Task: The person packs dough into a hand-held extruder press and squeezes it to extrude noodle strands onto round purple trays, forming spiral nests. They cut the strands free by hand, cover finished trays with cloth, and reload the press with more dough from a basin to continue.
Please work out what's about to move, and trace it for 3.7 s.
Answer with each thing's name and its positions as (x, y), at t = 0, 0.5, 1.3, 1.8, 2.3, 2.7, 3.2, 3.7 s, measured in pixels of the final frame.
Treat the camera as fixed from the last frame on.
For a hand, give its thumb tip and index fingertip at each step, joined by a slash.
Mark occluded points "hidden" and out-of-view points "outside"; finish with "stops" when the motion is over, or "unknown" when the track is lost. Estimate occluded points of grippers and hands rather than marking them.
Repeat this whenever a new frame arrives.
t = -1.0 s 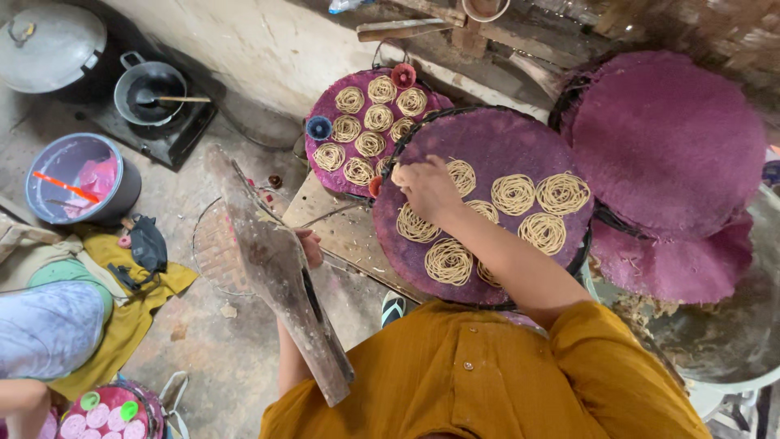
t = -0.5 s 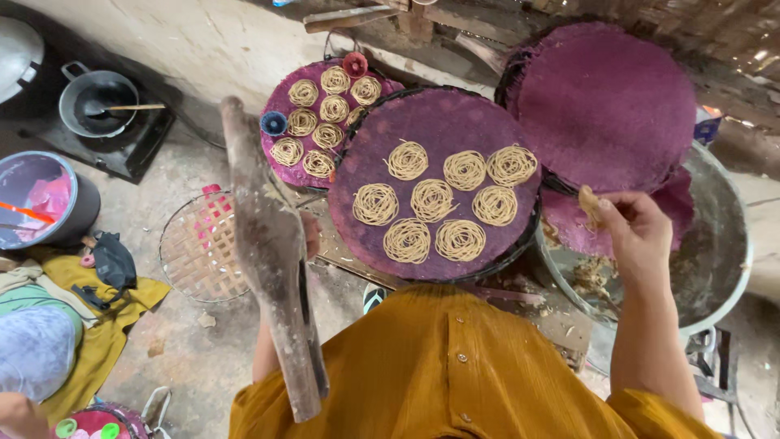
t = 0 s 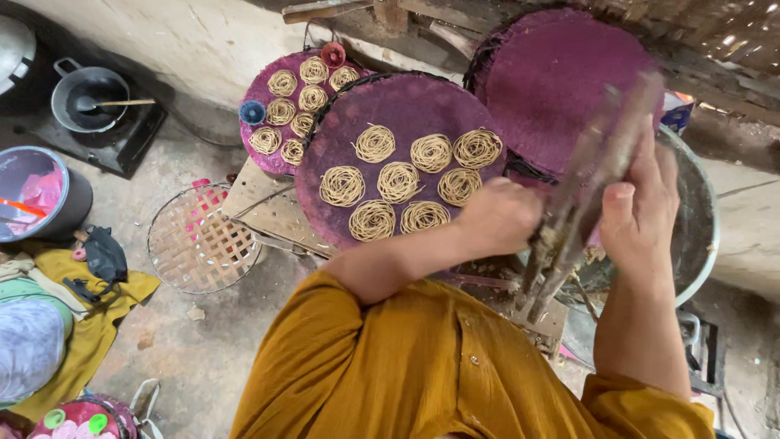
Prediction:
wooden press half with barrel hole: (563, 207) (593, 216) (476, 158) (480, 169) (493, 172) (496, 178) (484, 179) (489, 180)
wooden press half with white plunger: (595, 201) (693, 248) (610, 198) (598, 193) (603, 196) (601, 203) (589, 202) (591, 202)
wooden-handled spatula: (585, 296) (570, 304) (555, 311) (645, 309) (621, 314) (621, 294) (647, 312) (650, 313)
left hand: (533, 221)/(525, 210) (549, 231)/(539, 227) (511, 161)/(515, 158) (527, 199)/(528, 169) (539, 202)/(540, 177) (541, 211)/(546, 180) (529, 214)/(536, 183) (532, 214)/(540, 183)
right hand: (600, 187)/(621, 162) (702, 220)/(723, 196) (559, 298)/(584, 311) (652, 312)/(640, 310) (607, 302)/(611, 309) (600, 288)/(595, 280) (622, 306)/(628, 313) (631, 305)/(644, 317)

